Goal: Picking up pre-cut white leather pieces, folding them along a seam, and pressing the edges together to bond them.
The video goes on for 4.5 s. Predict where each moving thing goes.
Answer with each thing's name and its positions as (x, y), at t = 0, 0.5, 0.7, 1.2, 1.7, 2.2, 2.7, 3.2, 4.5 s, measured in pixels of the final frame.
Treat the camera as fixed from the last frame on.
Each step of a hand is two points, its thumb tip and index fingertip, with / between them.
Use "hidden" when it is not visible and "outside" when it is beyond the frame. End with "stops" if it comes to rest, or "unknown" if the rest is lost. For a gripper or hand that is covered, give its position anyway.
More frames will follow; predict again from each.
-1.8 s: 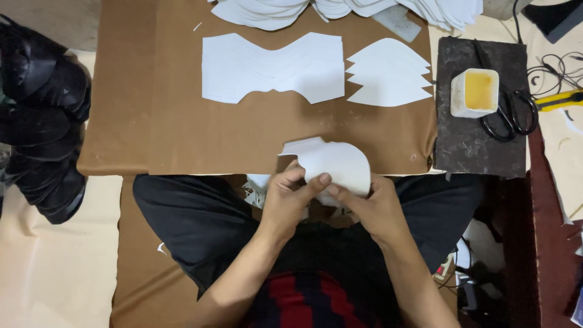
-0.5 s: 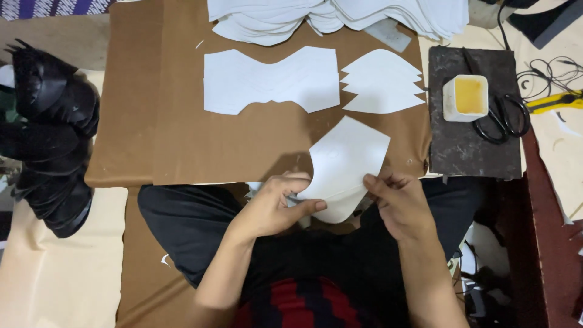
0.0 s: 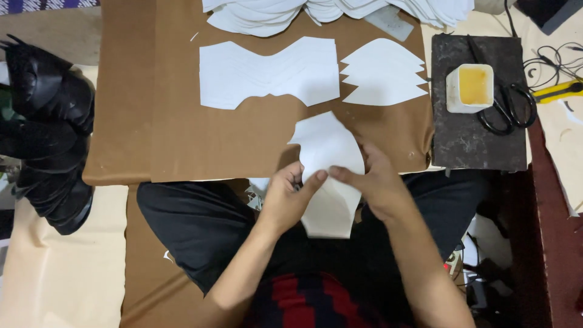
joined white leather panel: (328, 169) (317, 159) (305, 158) (308, 165) (338, 175) (314, 117) outside outside outside
bow-shaped white leather piece: (270, 74) (270, 74) (270, 74) (270, 74) (270, 74) (270, 74) (270, 74) (263, 67) (278, 108)
leaf-shaped white leather piece: (385, 87) (385, 87) (385, 87) (385, 87) (385, 87) (385, 87) (385, 87) (382, 82) (405, 141)
left hand: (335, 172)/(322, 188) (317, 162)/(310, 169) (307, 159)/(301, 162) (295, 146)/(293, 156) (266, 175)/(286, 164) (260, 113)/(278, 106) outside (274, 97)/(269, 71) (286, 129)/(303, 111)
right hand: (329, 173)/(339, 144) (324, 168)/(333, 174) (327, 179)/(336, 177) (358, 170)/(334, 185) (370, 159)/(368, 135) (376, 116)/(361, 105) outside (370, 73)/(380, 52) (398, 132)/(404, 136)

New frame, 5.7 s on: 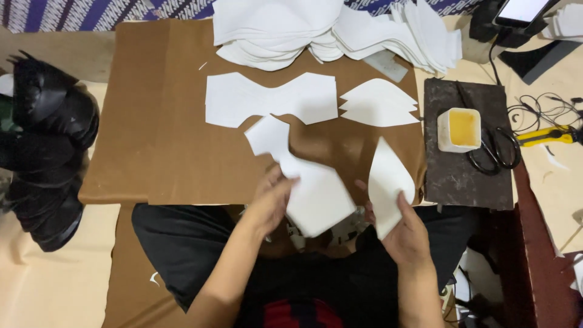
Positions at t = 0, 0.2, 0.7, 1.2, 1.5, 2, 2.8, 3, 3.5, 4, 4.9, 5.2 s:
bow-shaped white leather piece: (296, 170) (295, 186) (294, 189) (296, 167) (311, 183) (327, 215) (330, 207) (329, 211) (330, 209) (331, 215) (333, 218) (333, 219)
leaf-shaped white leather piece: (390, 185) (381, 193) (368, 197) (394, 212) (391, 210) (375, 211) (370, 214) (370, 214) (370, 218) (363, 244) (349, 255) (341, 261)
left hand: (299, 180)/(295, 164) (293, 189)/(288, 171) (283, 176)/(287, 170) (292, 167)/(301, 153) (309, 182)/(317, 177) (322, 214)/(328, 202) (326, 218)/(332, 204) (327, 221)/(332, 207) (330, 237)/(327, 225) (328, 247)/(323, 224) (329, 251)/(317, 236) (320, 259)/(315, 246)
right hand: (403, 184)/(376, 180) (426, 190)/(372, 176) (377, 203)/(378, 202) (395, 219)/(389, 206) (390, 207)/(392, 200) (356, 223)/(377, 201) (352, 221)/(370, 206) (351, 221)/(370, 206) (353, 234)/(369, 206) (349, 253)/(351, 240) (346, 258)/(346, 257) (346, 263)/(344, 257)

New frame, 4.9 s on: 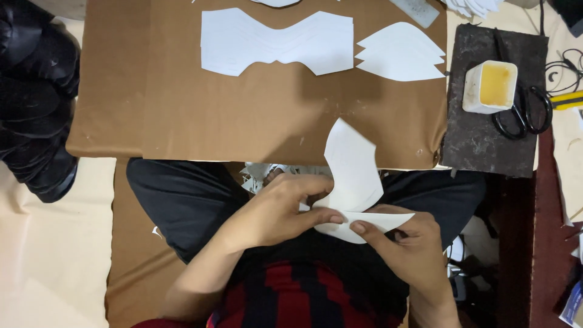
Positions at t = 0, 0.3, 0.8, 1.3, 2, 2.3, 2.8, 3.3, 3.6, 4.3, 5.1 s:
bow-shaped white leather piece: (349, 187) (348, 187) (348, 188) (346, 189) (350, 190) (348, 192) (348, 179) (326, 161) (326, 178) stops
leaf-shaped white leather piece: (360, 225) (351, 230) (350, 227) (347, 225) (340, 225) (337, 230) (346, 217) (351, 176) (354, 166) (350, 158) (349, 153)
left hand: (340, 221)/(327, 203) (329, 229)/(324, 214) (341, 238)/(344, 202) (341, 223)/(338, 211) (336, 220)/(337, 203) (334, 223)/(336, 200) (340, 211)/(333, 196) (320, 151)/(328, 165) (327, 157)/(323, 175) (332, 159)/(325, 167) (346, 176)/(329, 147)
right hand: (356, 227)/(356, 226) (355, 232)/(353, 225) (358, 230)/(356, 219) (357, 225)/(360, 229) (350, 225)/(362, 184) (357, 217)/(361, 205) (371, 185)/(387, 165) (344, 172)/(350, 164) (346, 165)/(350, 147) (348, 171)/(352, 139) (350, 172)/(364, 137)

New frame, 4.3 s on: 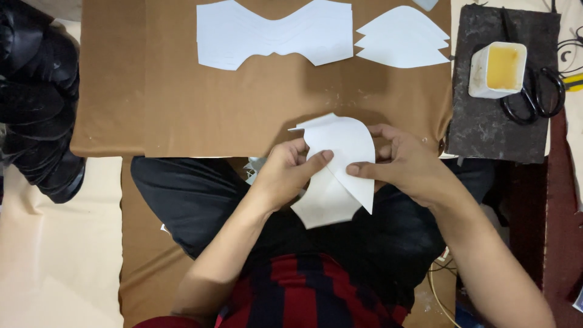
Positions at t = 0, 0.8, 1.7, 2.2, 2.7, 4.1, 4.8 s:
bow-shaped white leather piece: (321, 173) (325, 173) (323, 140) (337, 117) (326, 111) (329, 106) (333, 104)
leaf-shaped white leather piece: (352, 155) (350, 150) (348, 137) (335, 137) (326, 130) (328, 124) (333, 124)
left hand: (332, 157)/(325, 165) (346, 175)/(329, 144) (339, 145)/(331, 138) (313, 127)/(308, 106) (329, 143)/(336, 116) (300, 145)/(281, 124) (263, 110)/(255, 111)
right hand: (349, 169)/(353, 135) (351, 170)/(365, 132) (346, 154)/(351, 157) (397, 118)/(400, 120) (324, 148)/(327, 106) (350, 161)/(371, 122) (394, 121)/(408, 121)

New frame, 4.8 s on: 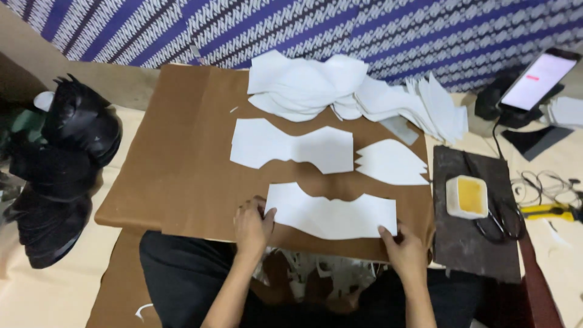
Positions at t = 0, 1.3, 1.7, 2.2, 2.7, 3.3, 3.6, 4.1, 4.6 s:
bow-shaped white leather piece: (332, 211) (303, 78) (303, 78) (303, 78) (303, 78) hidden hidden hidden hidden
leaf-shaped white leather piece: (331, 228) (303, 88) (303, 88) (303, 88) (303, 88) hidden hidden hidden hidden
bow-shaped white leather piece: (291, 148) (289, 146) (288, 180) (292, 206) (290, 201) (299, 235) (310, 247) (328, 270) (333, 274)
leaf-shaped white leather piece: (392, 169) (392, 169) (390, 173) (388, 204) (399, 221) (367, 237) (369, 251) (366, 264) (363, 272)
left hand: (273, 211)/(266, 211) (294, 161)/(297, 149) (300, 173)/(298, 174) (297, 211)/(298, 199) (304, 208)/(296, 213) (301, 232)/(303, 238) (310, 241)/(313, 240) (322, 273)/(329, 265) (325, 278)/(336, 271)
right hand: (382, 231)/(393, 232) (380, 176)/(401, 160) (389, 189)/(410, 169) (387, 208)/(385, 200) (402, 237)/(393, 230) (373, 245)/(377, 238) (371, 251)/(364, 246) (354, 277)/(368, 267) (350, 286)/(365, 274)

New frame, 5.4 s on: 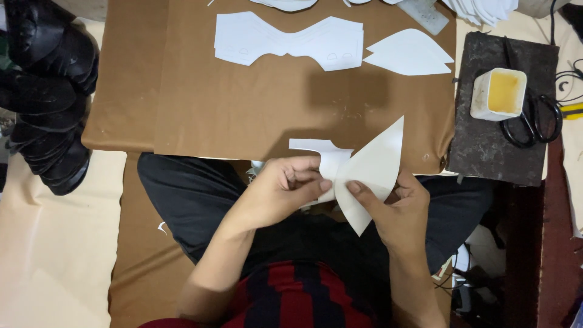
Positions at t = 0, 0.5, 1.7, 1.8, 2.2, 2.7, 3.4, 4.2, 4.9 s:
bow-shaped white leather piece: (330, 171) (333, 178) (340, 190) (340, 188) (343, 186) (345, 188) (344, 188) (345, 186) (347, 179)
leaf-shaped white leather piece: (369, 177) (368, 199) (361, 220) (357, 224) (347, 225) (342, 223) (333, 224) (336, 223) (345, 211)
left hand: (326, 189)/(336, 173) (323, 205)/(314, 197) (337, 225)/(325, 200) (335, 219)/(320, 207) (336, 219)/(332, 200) (326, 218)/(327, 202) (339, 213)/(331, 203) (342, 213)/(333, 203) (338, 204)/(329, 196)
right hand: (348, 186)/(368, 175) (352, 205)/(361, 201) (355, 223)/(357, 215) (355, 222)/(355, 218) (352, 221)/(353, 214) (350, 221)/(352, 214) (351, 219)/(354, 225) (344, 213)/(358, 192) (358, 182)/(371, 164)

